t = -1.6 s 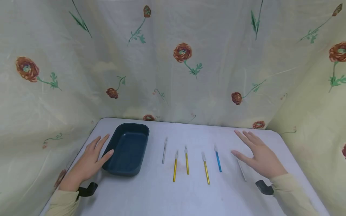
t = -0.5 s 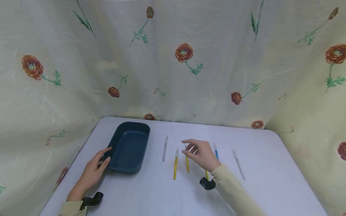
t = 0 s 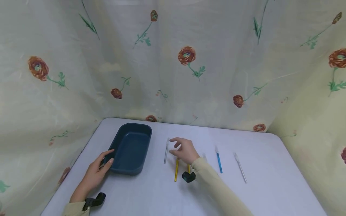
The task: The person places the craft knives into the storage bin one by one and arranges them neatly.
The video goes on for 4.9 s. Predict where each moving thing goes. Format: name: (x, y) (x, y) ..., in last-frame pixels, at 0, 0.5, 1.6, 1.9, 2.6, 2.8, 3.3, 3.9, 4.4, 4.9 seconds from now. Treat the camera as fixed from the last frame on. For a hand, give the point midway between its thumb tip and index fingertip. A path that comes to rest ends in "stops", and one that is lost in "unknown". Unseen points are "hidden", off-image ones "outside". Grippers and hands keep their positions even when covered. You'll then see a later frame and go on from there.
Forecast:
silver craft knife: (166, 151) (166, 151) (166, 151) (167, 151) (168, 151) (167, 151) (159, 144) (142, 137) (128, 138) (126, 140)
right hand: (174, 144) (170, 142) (168, 142) (168, 142) (170, 141) (169, 140) (162, 133) (148, 127) (136, 128) (133, 130)

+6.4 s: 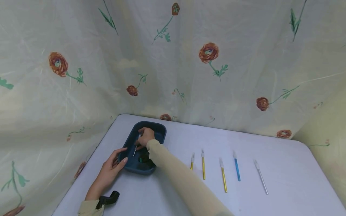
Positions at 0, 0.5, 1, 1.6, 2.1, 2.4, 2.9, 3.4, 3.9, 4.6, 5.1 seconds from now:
right hand: (143, 136) (143, 134) (141, 132) (146, 127) (157, 125) (165, 127) (181, 136) (192, 146) (198, 149) (196, 156) (194, 158)

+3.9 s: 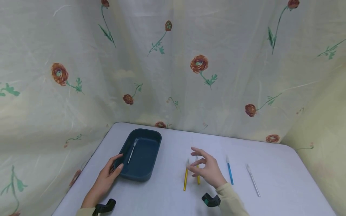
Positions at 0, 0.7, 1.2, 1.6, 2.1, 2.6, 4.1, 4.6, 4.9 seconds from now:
gold craft knife: (186, 176) (186, 176) (186, 176) (188, 175) (190, 174) (191, 174) (192, 177) (189, 171) (187, 168)
right hand: (192, 154) (190, 161) (189, 162) (188, 163) (188, 164) (188, 164) (187, 162) (184, 157) (182, 153)

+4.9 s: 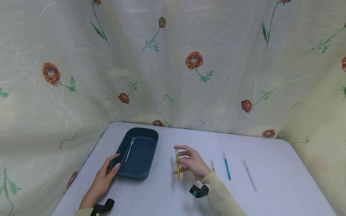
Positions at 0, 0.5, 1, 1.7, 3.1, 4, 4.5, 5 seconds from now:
gold craft knife: (177, 165) (176, 160) (171, 155) (158, 146) (134, 148) stops
right hand: (179, 151) (179, 148) (175, 143) (163, 135) (140, 138) (139, 141) (138, 137) (136, 134)

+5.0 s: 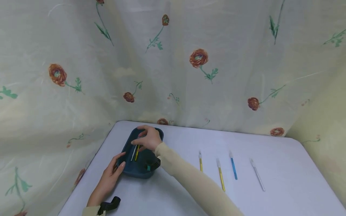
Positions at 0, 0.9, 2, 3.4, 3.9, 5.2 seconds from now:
right hand: (141, 133) (158, 140) (191, 153) (202, 153) stops

